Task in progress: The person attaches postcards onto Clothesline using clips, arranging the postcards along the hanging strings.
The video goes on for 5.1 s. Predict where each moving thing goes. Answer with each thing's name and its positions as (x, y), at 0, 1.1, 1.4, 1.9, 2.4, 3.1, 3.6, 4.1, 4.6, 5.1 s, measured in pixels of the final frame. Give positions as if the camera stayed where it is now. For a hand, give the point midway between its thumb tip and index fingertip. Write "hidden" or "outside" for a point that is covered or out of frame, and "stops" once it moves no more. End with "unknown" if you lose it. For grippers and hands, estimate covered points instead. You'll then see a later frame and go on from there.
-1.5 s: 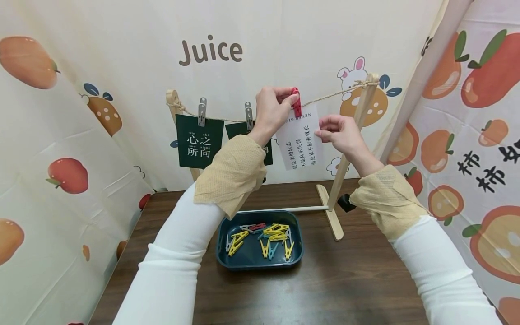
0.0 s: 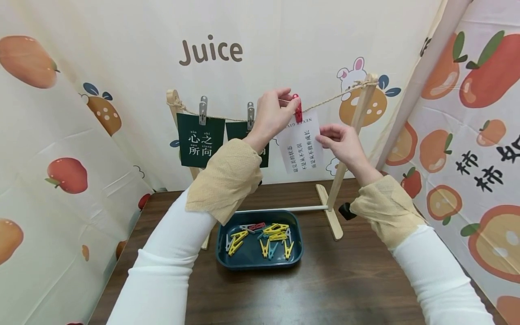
left hand: (296, 92) (283, 115) (283, 133) (285, 167) (283, 193) (276, 217) (271, 228) (275, 242) stops
right hand: (318, 134) (323, 155) (318, 172) (310, 195) (304, 212) (300, 226) (299, 231) stops

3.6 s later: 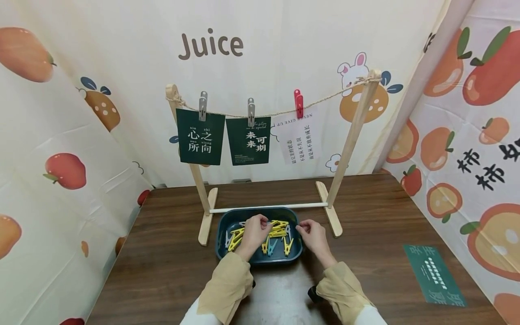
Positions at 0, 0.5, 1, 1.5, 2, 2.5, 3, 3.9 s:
left hand: (271, 225) (275, 240) (276, 242) (277, 242) (275, 242) (274, 241) (275, 244) (277, 247)
right hand: (299, 228) (299, 228) (300, 229) (300, 229) (299, 230) (299, 230) (299, 230) (326, 247)

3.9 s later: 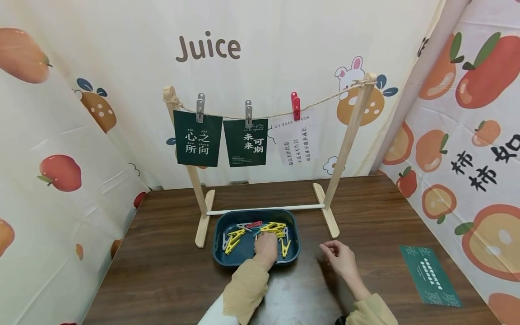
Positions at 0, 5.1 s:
green postcard with small white text: (430, 275) (413, 272)
right hand: (324, 249) (432, 273)

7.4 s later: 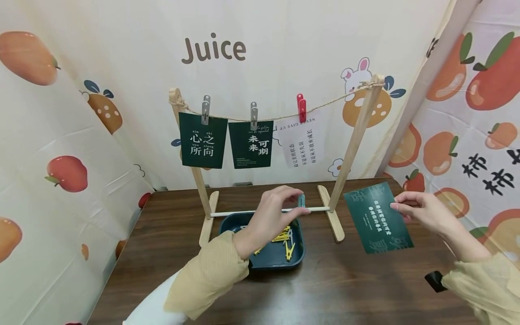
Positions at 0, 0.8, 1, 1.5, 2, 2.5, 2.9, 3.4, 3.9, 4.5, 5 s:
teal clip: (301, 203) (317, 176) (320, 163) (324, 140) (329, 116) (332, 96) (334, 85) (335, 77) (342, 74) (347, 80) (349, 87)
green postcard with small white text: (378, 218) (375, 198) (373, 191) (368, 173) (360, 160) (359, 147) (358, 136) (357, 132) (356, 129) stops
left hand: (309, 206) (323, 172) (326, 158) (329, 132) (334, 109) (338, 86) (339, 72) (342, 63) (348, 58) (351, 63) (353, 69)
right hand: (395, 206) (394, 184) (393, 178) (388, 161) (380, 146) (379, 132) (379, 123) (377, 119) (375, 115) stops

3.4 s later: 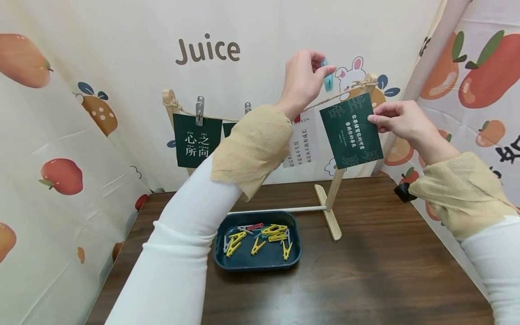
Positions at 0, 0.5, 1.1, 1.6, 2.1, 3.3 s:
teal clip: (327, 77) (335, 74) (340, 80) (342, 87) (345, 93) (345, 95)
left hand: (334, 63) (340, 58) (343, 63) (345, 69) (349, 75) (349, 79)

